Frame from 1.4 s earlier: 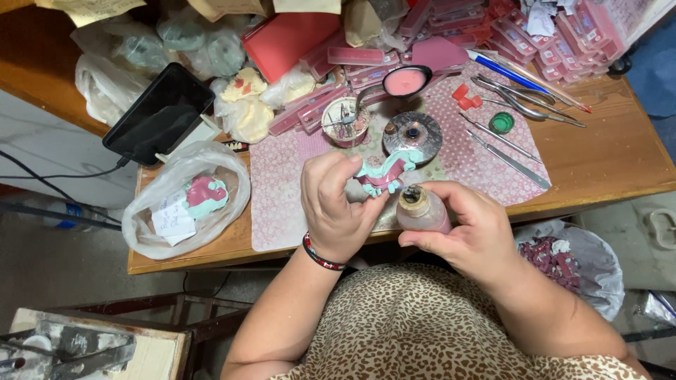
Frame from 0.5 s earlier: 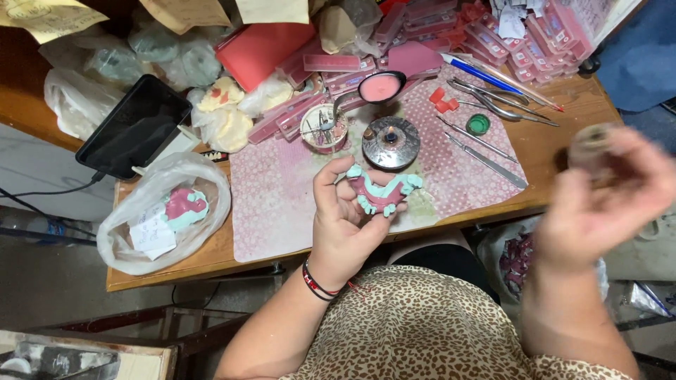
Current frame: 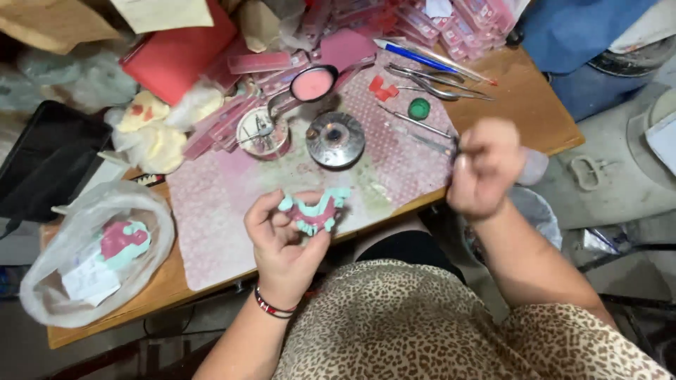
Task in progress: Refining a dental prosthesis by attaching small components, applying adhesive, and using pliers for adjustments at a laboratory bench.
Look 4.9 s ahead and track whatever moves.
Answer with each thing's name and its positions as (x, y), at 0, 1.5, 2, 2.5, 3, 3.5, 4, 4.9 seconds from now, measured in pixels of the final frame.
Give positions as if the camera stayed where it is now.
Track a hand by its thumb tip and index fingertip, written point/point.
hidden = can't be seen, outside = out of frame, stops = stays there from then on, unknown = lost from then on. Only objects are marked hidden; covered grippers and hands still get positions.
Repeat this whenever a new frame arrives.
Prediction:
teal dental arch model with pink wax: (314, 214) (336, 223) (333, 201) (337, 202) (329, 198) (332, 199) (331, 199) (288, 205)
plastic squeeze torch bottle: (531, 166) (534, 102) stops
left hand: (327, 231)/(280, 196) (345, 240)/(306, 209) (345, 217)/(301, 188) (349, 219)/(309, 190) (342, 214)/(307, 178) (343, 221)/(316, 168) (342, 220)/(313, 169) (305, 236)/(249, 191)
right hand: (461, 161)/(477, 178) (518, 127)/(565, 75) (527, 134)/(568, 126) (358, 253)/(379, 238) (356, 240)/(368, 231) (363, 231)/(353, 221) (373, 222)/(379, 228) (444, 236)/(441, 217)

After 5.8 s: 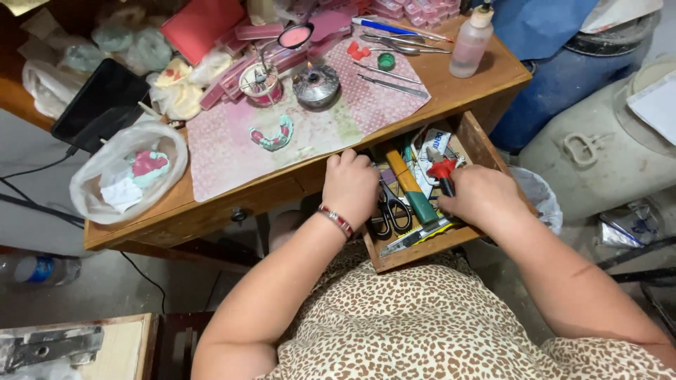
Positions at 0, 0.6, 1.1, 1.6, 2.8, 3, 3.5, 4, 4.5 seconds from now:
red and black wire cutters: (443, 171) (492, 147) (518, 151) (540, 140) (431, 204) (431, 204) (429, 205) (432, 217) (458, 231)
loop of steel wire: hidden (444, 157) (428, 171) (372, 154) (335, 174) (335, 174) (336, 176) (330, 176) (378, 180)
left hand: (374, 183)/(373, 177) (409, 166)/(411, 157) (378, 178)/(383, 169) (353, 184)/(351, 175) (384, 217)/(399, 183) (384, 217)/(398, 183) (382, 214)/(396, 183) (405, 209)/(408, 217) (436, 218)/(437, 234)
right hand: (439, 201)/(458, 190) (464, 177)/(477, 161) (487, 173)/(481, 179) (490, 175)/(509, 169) (460, 222)/(434, 214) (459, 221)/(434, 214) (457, 218)/(434, 213) (448, 227)/(424, 200) (476, 227)/(460, 210)

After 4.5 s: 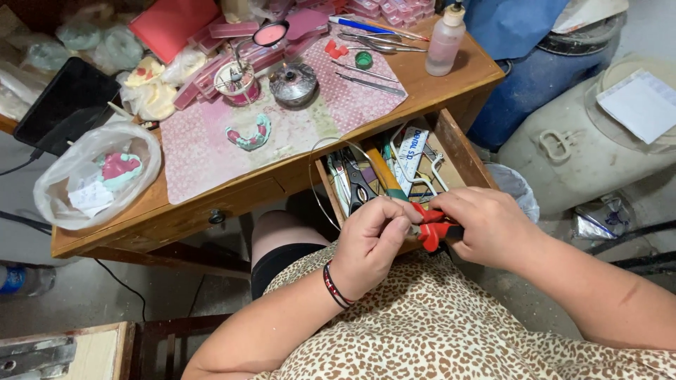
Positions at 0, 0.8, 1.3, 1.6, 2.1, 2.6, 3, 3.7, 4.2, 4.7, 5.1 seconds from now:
wooden tool drawer: (407, 177) (407, 177) (407, 177) (407, 177) (407, 177) (407, 177) (390, 187) (369, 146) stops
red and black wire cutters: (432, 228) (429, 206) (428, 206) (429, 215) (440, 207) (432, 169) (415, 161) hidden hidden hidden hidden
loop of steel wire: (351, 179) (337, 191) (335, 183) (332, 172) (346, 184) hidden hidden hidden hidden hidden hidden
steel dental pliers: (373, 41) (373, 41) (373, 41) (373, 41) (373, 41) (373, 41) (373, 41) (373, 41) (373, 41) (360, 43) outside
left hand: (407, 216)/(409, 231) (396, 214)/(402, 185) (396, 215)/(403, 187) (401, 208)/(404, 210) (395, 217)/(393, 226) (381, 181)/(376, 179) (347, 210)/(343, 208) (230, 189)/(236, 193) (224, 161)/(229, 163) (231, 159)/(234, 159) (233, 148)/(236, 147)
right hand: (450, 224)/(434, 208) (451, 228)/(432, 223) (448, 223)/(437, 221) (441, 227)/(424, 200) (472, 218)/(448, 197) (431, 193)/(451, 157) (442, 258)/(415, 182) (379, 48)/(373, 42) (395, 40)/(383, 24) (368, 53)/(382, 51) (354, 4)/outside

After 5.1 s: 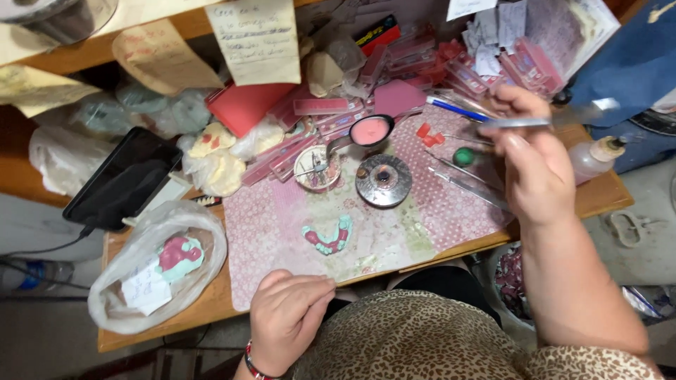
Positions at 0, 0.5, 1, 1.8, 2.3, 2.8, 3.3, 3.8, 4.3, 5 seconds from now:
steel dental pliers: (544, 119) (399, 262) (385, 266) (391, 270) (383, 286) (377, 296) (377, 299) (376, 307) (376, 303) (378, 313)
short piece of wire: hidden (361, 306) (348, 290) (335, 277) (357, 282) (365, 301) (368, 304) hidden hidden hidden
left hand: (331, 292)/(333, 289) (346, 308)/(349, 307) (342, 308)/(350, 300) (337, 280)/(331, 284) (352, 304)/(347, 309) (362, 316)/(351, 319) (366, 319)/(357, 320) (368, 329)/(360, 325) (370, 323)/(364, 322) (372, 337)/(372, 330)
right hand: (509, 139)/(501, 97) (385, 287)/(372, 287) (368, 296)/(360, 286) (381, 279)/(367, 274) (384, 295)/(364, 304) (377, 293)/(364, 296) (373, 298)/(360, 293) (372, 302)/(364, 299) (376, 298)/(369, 294) (380, 302)/(378, 299)

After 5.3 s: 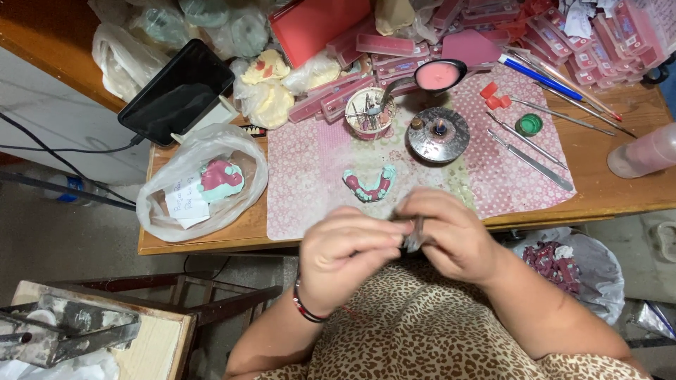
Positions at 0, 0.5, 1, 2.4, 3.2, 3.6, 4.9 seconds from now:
teal dental arch model with pink wax: (369, 188) (369, 188) (369, 188) (369, 188) (394, 196) (392, 194) (383, 188)
plastic squeeze torch bottle: (644, 153) (644, 153) (644, 153) (627, 163) (444, 236) (450, 225) (486, 206)
steel dental pliers: (415, 234) (478, 187) (480, 184) (503, 183) stops
left hand: (402, 250)/(401, 246) (347, 195)/(354, 189) (356, 187)/(366, 185) (377, 219)/(330, 166) (399, 216)/(362, 172) (396, 209)/(357, 174) (392, 205)/(354, 168)
right hand: (418, 235)/(411, 232) (476, 199)/(490, 187) (486, 193)/(495, 175) (621, 165)/(612, 166) (424, 262)/(437, 201) (424, 243)/(450, 195) (454, 219)/(487, 182)

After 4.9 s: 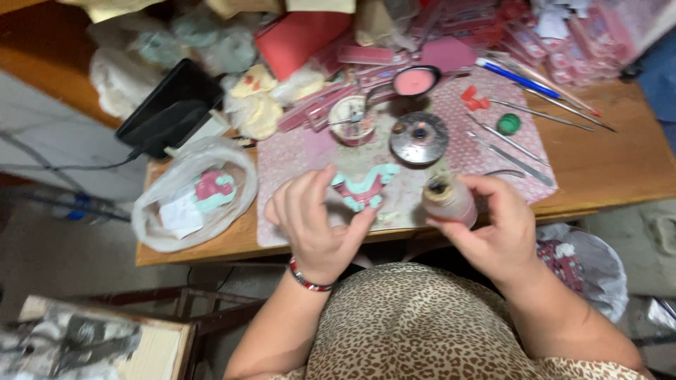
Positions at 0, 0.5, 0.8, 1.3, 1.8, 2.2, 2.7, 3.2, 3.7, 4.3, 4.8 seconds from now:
teal dental arch model with pink wax: (362, 190) (360, 207) (361, 206) (361, 206) (351, 209) (368, 216) (360, 214) (359, 214) (358, 219) (359, 215) (366, 213)
plastic squeeze torch bottle: (449, 201) (624, 143) (566, 157) stops
short piece of wire: hidden hidden (305, 200) (329, 209) (360, 220) (364, 217) hidden hidden hidden hidden hidden
left hand: (374, 206)/(333, 172) (378, 223)/(336, 188) (323, 213)/(290, 192) (321, 238)/(320, 236) (353, 224)/(355, 229) (362, 219)/(357, 212) (364, 221)/(351, 197) (366, 222)/(352, 194) (358, 217)/(354, 210) (365, 218)/(356, 211) (369, 218)/(358, 211)
right hand: (437, 218)/(465, 181) (601, 159)/(635, 135) unknown

